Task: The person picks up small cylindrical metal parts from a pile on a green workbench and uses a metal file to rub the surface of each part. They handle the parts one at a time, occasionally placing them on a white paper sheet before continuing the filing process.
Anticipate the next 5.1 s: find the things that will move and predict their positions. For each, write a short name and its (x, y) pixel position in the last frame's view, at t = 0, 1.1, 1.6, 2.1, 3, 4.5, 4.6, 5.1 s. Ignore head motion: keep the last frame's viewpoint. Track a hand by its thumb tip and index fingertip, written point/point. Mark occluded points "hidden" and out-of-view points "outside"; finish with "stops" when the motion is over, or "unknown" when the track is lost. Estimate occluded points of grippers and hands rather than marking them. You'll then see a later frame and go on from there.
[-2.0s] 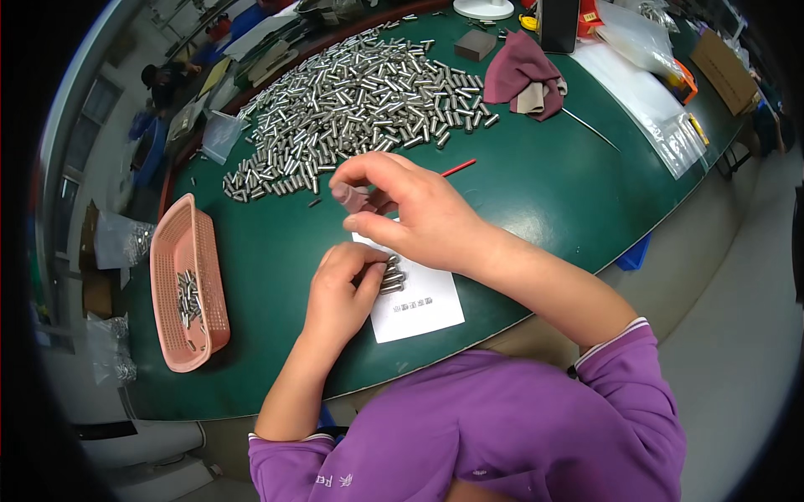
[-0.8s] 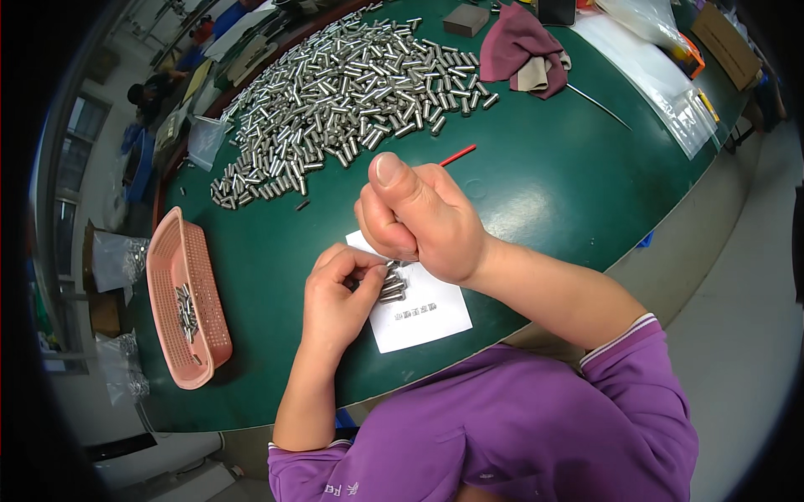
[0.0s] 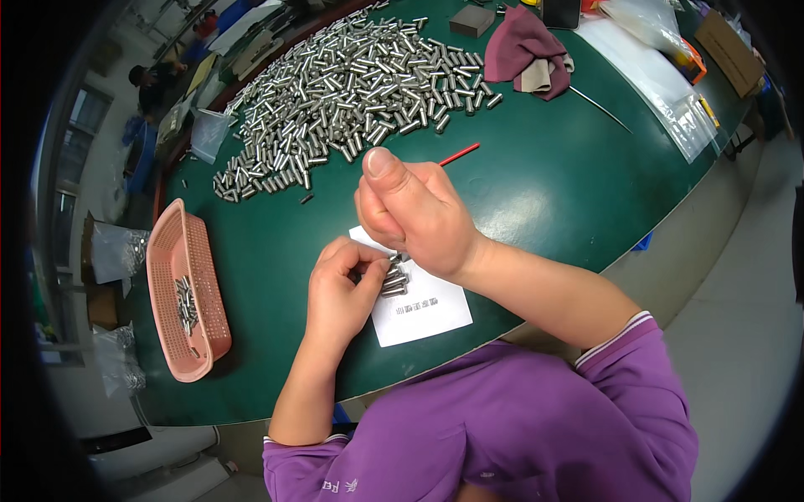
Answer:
flat metal bar with maroon cloth-wrapped end: hidden (427, 247) (433, 239) (415, 251) (464, 260) (461, 290) (458, 291) (474, 224)
left hand: (381, 263)/(379, 263) (381, 270)/(386, 251) (384, 270)/(386, 251) (389, 270)/(388, 251) (384, 271)/(384, 249) (394, 281)/(383, 278) (394, 282)/(383, 280) (395, 284)/(387, 274)
right hand: (381, 136)/(404, 228) (399, 124)/(420, 220) (401, 126)/(419, 227) (396, 131)/(416, 230) (397, 135)/(415, 230) (400, 143)/(420, 235) (401, 143)/(420, 236) (383, 159)/(406, 226)

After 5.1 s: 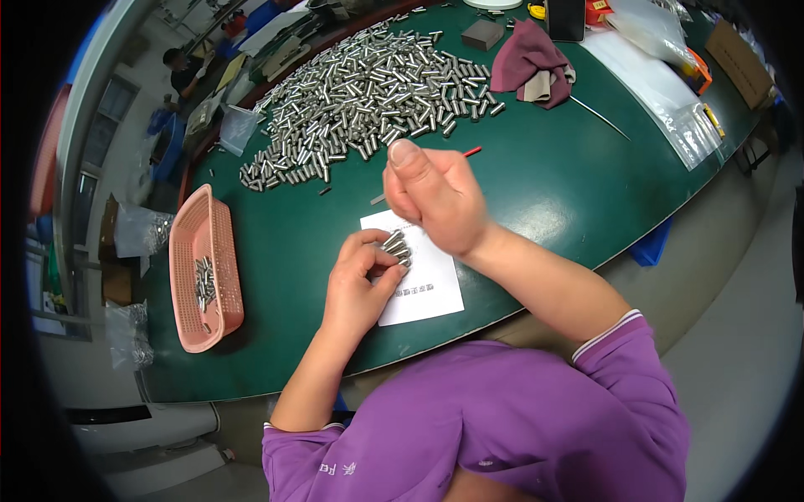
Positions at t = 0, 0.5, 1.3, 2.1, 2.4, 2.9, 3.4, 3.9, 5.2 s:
flat metal bar with maroon cloth-wrapped end: (457, 203) (475, 182) (429, 201) stops
small cylindrical metal pin: (393, 237) (407, 248) (417, 277) (412, 257) (402, 253) (395, 253) (392, 251) stops
small cylindrical metal pin: hidden (405, 279) (404, 300) stops
small cylindrical metal pin: (396, 246) (407, 258) (410, 283) (404, 282) stops
small cylindrical metal pin: (400, 252) (407, 266) (407, 290) stops
small cylindrical metal pin: (403, 257) (407, 273) (406, 295) stops
left hand: (401, 271)/(393, 261) (401, 298)/(378, 241) (422, 304)/(381, 246) (397, 283)/(383, 240) (399, 268)/(398, 238) (397, 265)/(399, 236) (396, 265)/(398, 233) (395, 263)/(400, 232) (387, 259)/(399, 230)
right hand: (388, 151)/(407, 211) (406, 219)/(413, 215) (440, 277)/(432, 266) (434, 265)/(435, 255) (419, 263)/(421, 254) (413, 264)/(411, 253) (414, 264)/(404, 255) (412, 265)/(400, 257) (413, 266)/(397, 248)

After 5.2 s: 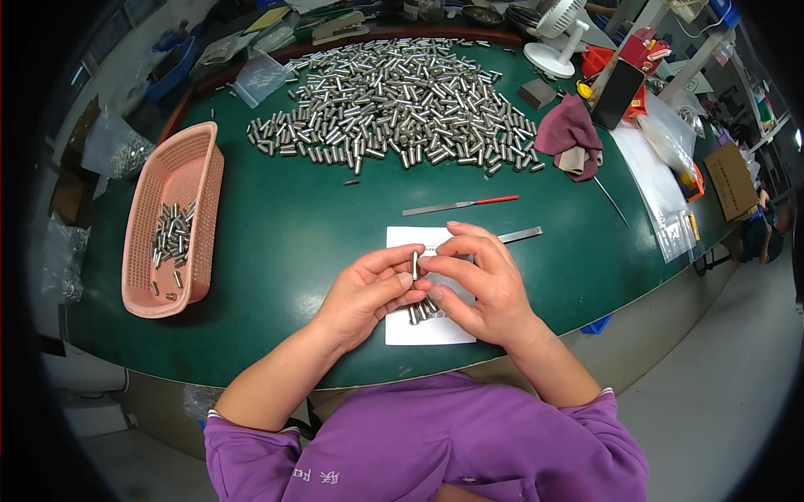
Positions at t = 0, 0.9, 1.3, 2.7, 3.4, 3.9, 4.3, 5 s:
red-handled flat metal file: (461, 205) (461, 205) (461, 205) (429, 240) (420, 246) (418, 244) (457, 230) (448, 231)
small cylindrical metal pin: (415, 266) (414, 266) (415, 267) (396, 254) (396, 258) (396, 257) (386, 248) (396, 260)
left hand: (408, 275)/(421, 248) (410, 280)/(416, 249) (409, 277)/(416, 249) (391, 259)/(393, 243) (392, 261)/(391, 245) (393, 262)/(392, 245) (386, 258)/(380, 242) (387, 262)/(393, 243)
right hand: (435, 289)/(428, 268) (431, 297)/(423, 266) (437, 288)/(435, 255) (433, 241)/(437, 241) (429, 243)/(433, 246) (423, 247)/(429, 248) (450, 233)/(451, 236) (443, 235)/(443, 236)

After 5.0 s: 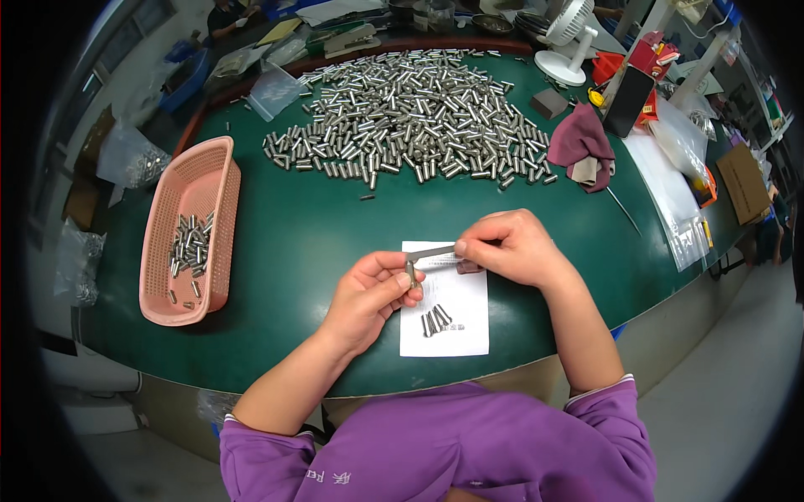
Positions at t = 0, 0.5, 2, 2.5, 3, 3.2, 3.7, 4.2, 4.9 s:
red-handled flat metal file: (462, 246) (458, 249) (466, 244) (480, 235) (471, 230) (476, 213) stops
small cylindrical metal pin: (411, 274) (410, 269) (410, 265) (404, 264) (403, 259) (402, 256) (410, 259) (452, 296) (449, 309)
left hand: (402, 275)/(409, 257) (402, 270)/(408, 251) (400, 268)/(410, 250) (398, 268)/(407, 250) (392, 259)/(405, 244) (392, 261)/(405, 241) (399, 265)/(407, 237) (397, 308)/(394, 282) (419, 341)/(418, 312)
right hand: (457, 250)/(458, 250) (456, 251)/(455, 252) (462, 245)/(460, 248) (475, 237)/(475, 237) (467, 230)/(470, 233) (477, 219)/(479, 216) (448, 260)/(438, 226) (467, 298)/(454, 283) (464, 311)/(454, 292)

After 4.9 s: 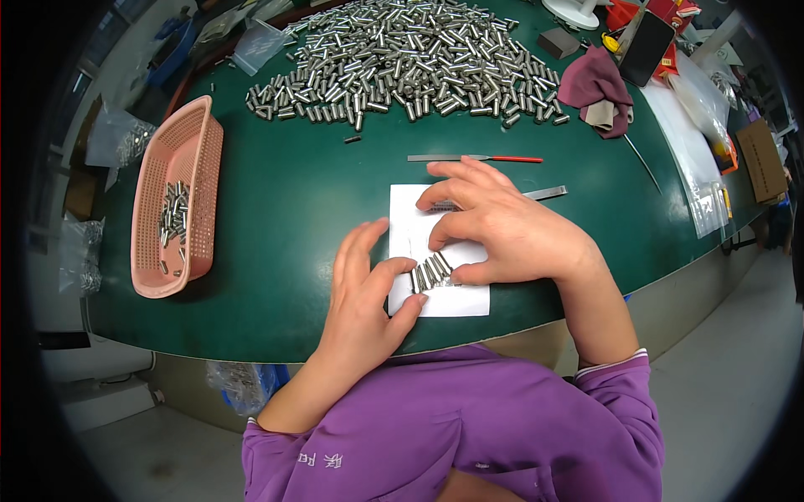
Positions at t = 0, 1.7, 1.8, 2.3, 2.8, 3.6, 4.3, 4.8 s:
red-handled flat metal file: (475, 158) (471, 149) (445, 169) (402, 238) (456, 206) (399, 240) (412, 233) (456, 203)
small cylindrical metal pin: (416, 281) (374, 243) (374, 244) (387, 249) (370, 245) (386, 251) (385, 249) (372, 248)
left hand: (412, 299)/(410, 266) (375, 256)/(369, 224) (375, 255)/(368, 224) (388, 266)/(380, 231) (373, 260)/(364, 222) (388, 264)/(380, 232) (384, 260)/(376, 231) (372, 260)/(368, 226)
right hand: (461, 266)/(450, 244) (486, 147)/(492, 139) (465, 172)/(464, 165) (420, 233)/(421, 227) (462, 200)/(467, 201) (420, 232)/(423, 229) (428, 229)/(430, 226) (449, 201)/(454, 200)

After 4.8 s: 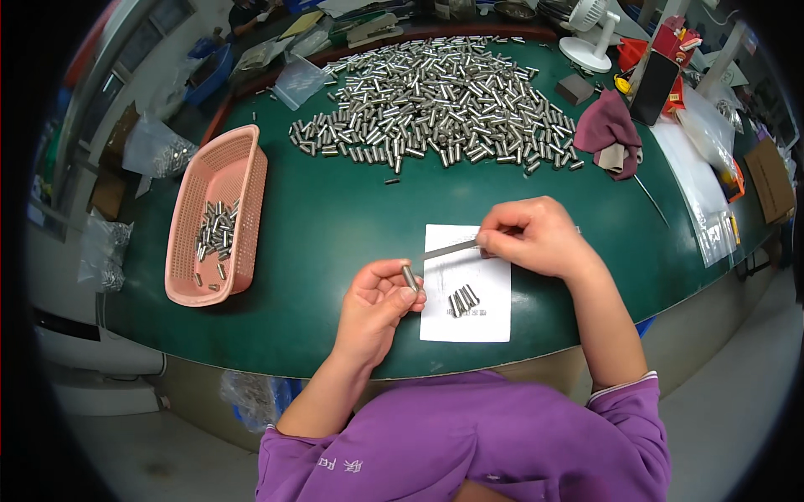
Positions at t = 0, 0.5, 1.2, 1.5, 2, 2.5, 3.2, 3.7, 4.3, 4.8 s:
red-handled flat metal file: (484, 241) (478, 224) (450, 262) (449, 263) (455, 261) (461, 250) (443, 258) (472, 219) stops
small cylindrical metal pin: (410, 277) (399, 270) (412, 275) (414, 279) (414, 278) (411, 278) (407, 274) (398, 264) (419, 287) (442, 311)
left hand: (409, 288)/(406, 259) (393, 282)/(401, 252) (409, 284)/(408, 259) (414, 288)/(410, 264) (410, 289)/(410, 262) (410, 290)/(409, 263) (409, 281)/(404, 252) (394, 275)/(393, 241) (419, 300)/(413, 267) (445, 328)/(440, 291)
right hand: (478, 240)/(482, 239) (482, 222)/(486, 223) (453, 260)/(456, 258) (450, 261)/(455, 260) (463, 257)/(465, 255) (466, 250)/(469, 248) (452, 255)/(456, 254) (476, 217)/(481, 219) (487, 222)/(487, 216) (489, 221)/(487, 216)

